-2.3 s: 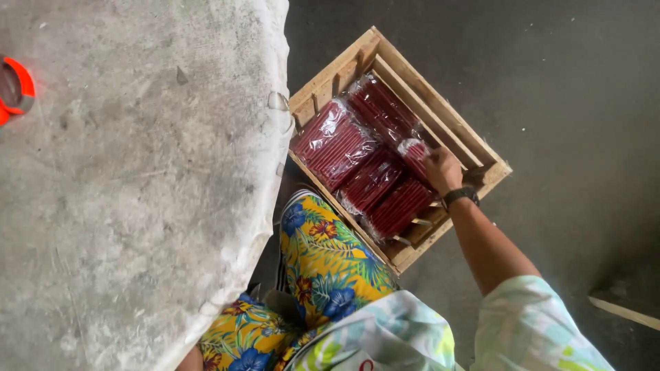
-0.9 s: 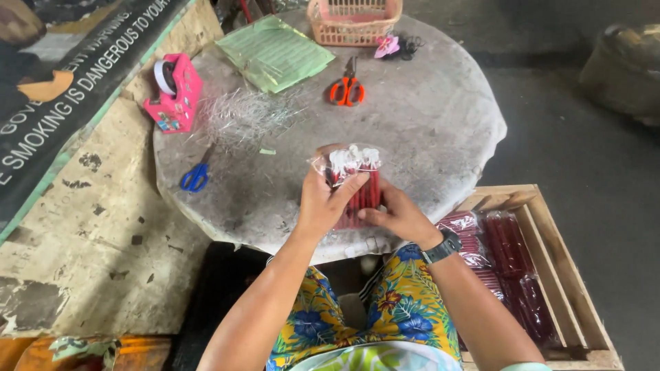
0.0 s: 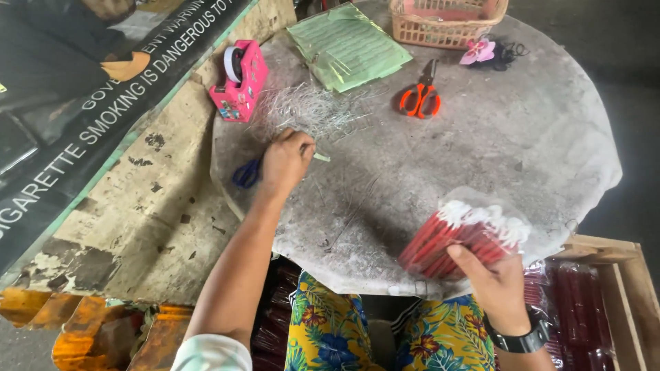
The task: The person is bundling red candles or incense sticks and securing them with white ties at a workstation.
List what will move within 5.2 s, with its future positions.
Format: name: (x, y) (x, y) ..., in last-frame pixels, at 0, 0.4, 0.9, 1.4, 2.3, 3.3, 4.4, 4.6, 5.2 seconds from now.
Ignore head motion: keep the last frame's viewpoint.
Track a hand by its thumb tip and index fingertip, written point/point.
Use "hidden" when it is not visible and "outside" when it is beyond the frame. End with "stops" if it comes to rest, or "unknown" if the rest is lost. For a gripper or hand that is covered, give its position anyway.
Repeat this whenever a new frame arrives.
clear plastic bag of red candles: (460, 239) (460, 240) (454, 236) (449, 230) (431, 248) (431, 264) (432, 271) (436, 276) (436, 281)
left hand: (310, 148)/(310, 145) (314, 137)/(314, 134) (315, 186)/(315, 184) (309, 159)/(309, 161) (415, 219)/(415, 199) (433, 212)/(430, 216) (444, 232)/(440, 234) (458, 244)/(456, 232) (465, 248)/(443, 235)
right hand: (451, 247)/(449, 237) (448, 248)/(472, 276) (447, 249)/(445, 245) (447, 244)/(449, 236) (445, 239)/(447, 221) (449, 241)/(457, 198) (459, 244)/(463, 220) (457, 236)/(459, 227) (451, 233)/(447, 230)

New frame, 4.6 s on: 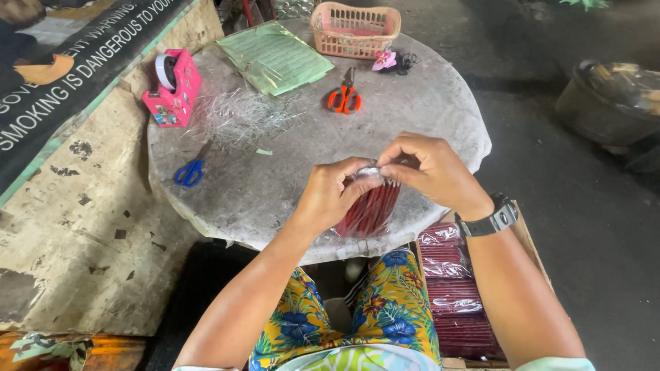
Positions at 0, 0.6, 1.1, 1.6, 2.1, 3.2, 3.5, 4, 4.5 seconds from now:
clear plastic bag of red candles: (369, 204) (370, 208) (369, 211) (368, 215) (370, 216) (368, 210) (372, 213) (370, 215) (358, 223)
left hand: (381, 176)/(379, 170) (387, 180)/(371, 177) (382, 177)/(374, 178) (387, 176)/(382, 172) (387, 190)/(382, 169) (388, 170)/(383, 166) (389, 176)/(384, 172) (394, 175)/(384, 169) (370, 147)/(373, 147)
right hand: (379, 171)/(380, 164) (374, 167)/(371, 165) (389, 157)/(381, 142) (359, 202)/(358, 189) (354, 204)/(359, 196) (369, 177)/(381, 182) (369, 186)/(386, 183) (375, 186)/(381, 186) (369, 190)/(369, 198)

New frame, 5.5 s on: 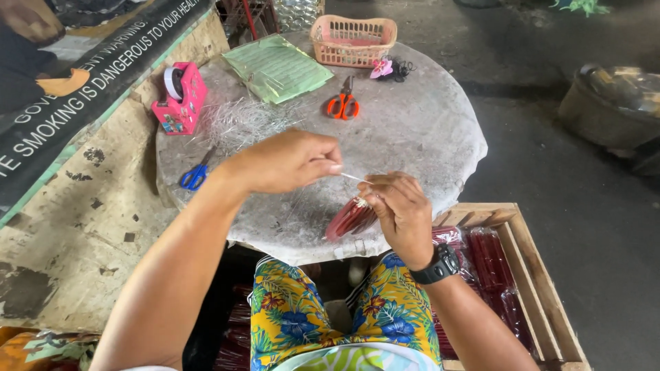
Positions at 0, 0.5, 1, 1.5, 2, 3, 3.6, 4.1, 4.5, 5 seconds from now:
clear plastic bag of red candles: (352, 215) (348, 217) (349, 217) (350, 218) (353, 219) (326, 198) (255, 193) (315, 280) (348, 190) (361, 187)
thin translucent white tie strip: (353, 177) (358, 176) (344, 189) (336, 126) hidden hidden hidden hidden hidden hidden
left hand: (340, 166)/(334, 171) (325, 137)/(333, 109) (324, 178)/(314, 183) (308, 118)/(314, 119) (380, 184)/(376, 165) (304, 174)/(310, 179) (306, 210)/(312, 218) (267, 168)/(281, 178) (322, 143)/(332, 150) (362, 157)/(367, 157)
right hand: (366, 196)/(361, 195) (363, 197)/(361, 197) (362, 196)/(359, 195) (367, 194)/(367, 196) (369, 197)/(372, 194) (328, 152)/(330, 156) (252, 146)/(255, 154) (310, 171)/(323, 188) (372, 156)/(369, 160) (374, 161)/(369, 168)

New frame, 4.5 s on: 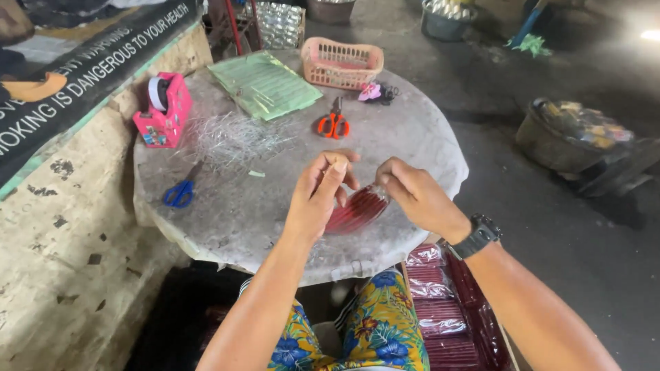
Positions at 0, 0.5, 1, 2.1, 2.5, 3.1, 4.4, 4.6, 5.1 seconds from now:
clear plastic bag of red candles: (358, 209) (370, 207) (369, 206) (388, 216) (375, 218) (371, 221) (372, 220) (370, 218) (376, 218)
left hand: (339, 163)/(347, 170) (370, 177)/(375, 177) (355, 176)/(362, 186) (382, 203)/(381, 203) (381, 192)/(380, 200) (375, 209)/(370, 186) (369, 191)/(365, 172) (360, 196)/(356, 195) (368, 208)/(358, 214)
right hand: (383, 177)/(378, 180) (383, 182)/(377, 188) (383, 177)/(377, 185) (372, 182)/(363, 200) (375, 193)/(368, 200) (371, 192)/(360, 198) (376, 188)/(372, 191) (376, 191)/(370, 194) (366, 178)/(365, 186)

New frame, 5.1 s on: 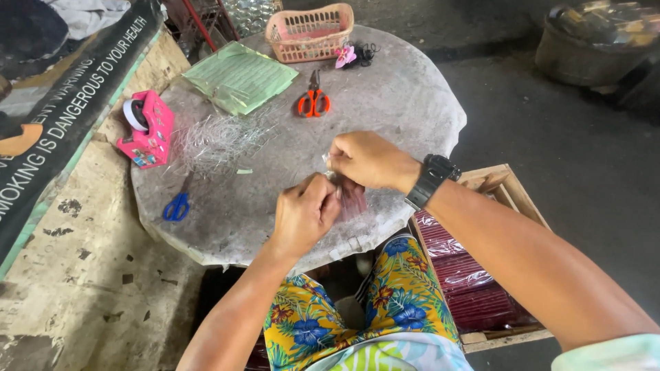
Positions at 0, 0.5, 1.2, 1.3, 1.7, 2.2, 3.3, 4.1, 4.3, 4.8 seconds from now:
clear plastic bag of red candles: (349, 197) (343, 190) (341, 193) (342, 195) (337, 190) (330, 199) (332, 194) stops
left hand: (336, 190)/(327, 197) (328, 176)/(331, 187) (329, 179)/(327, 194) (330, 181)/(327, 197) (325, 181)/(325, 195) (316, 159)/(325, 167) (334, 152)/(326, 153) (328, 150)/(327, 156) (324, 145)/(330, 155) (330, 165)/(325, 164)
right hand: (331, 158)/(334, 166) (340, 156)/(330, 153) (322, 149)/(312, 155) (323, 151)/(314, 157) (344, 154)/(328, 151) (329, 162)/(334, 165) (334, 151)/(333, 153) (338, 153)/(335, 153) (342, 153)/(338, 149) (355, 170)/(355, 183)

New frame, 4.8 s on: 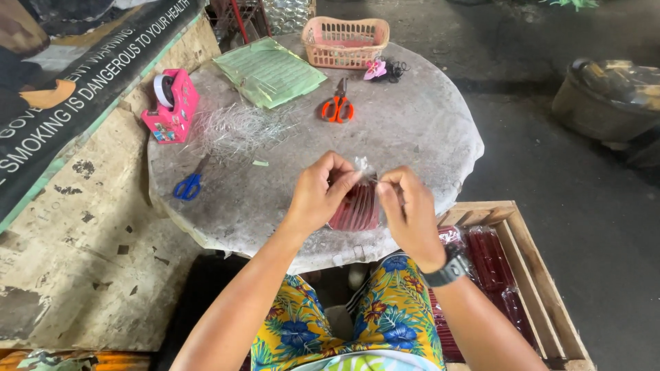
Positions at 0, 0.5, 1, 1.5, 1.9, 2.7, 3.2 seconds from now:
thin translucent white tie strip: (371, 180) (362, 183) (353, 186) (358, 177) (363, 147) hidden hidden
left hand: (355, 172)/(350, 171) (356, 171)/(355, 174) (338, 166)/(332, 162) (351, 163)/(350, 165) (355, 173)/(357, 172) (361, 158)/(356, 159) (359, 151)/(363, 159)
right hand: (382, 182)/(379, 194) (398, 194)/(382, 202) (361, 193)/(358, 188) (364, 174)/(359, 175) (367, 162)/(368, 166) (368, 161)/(365, 165) (370, 161)/(372, 157)

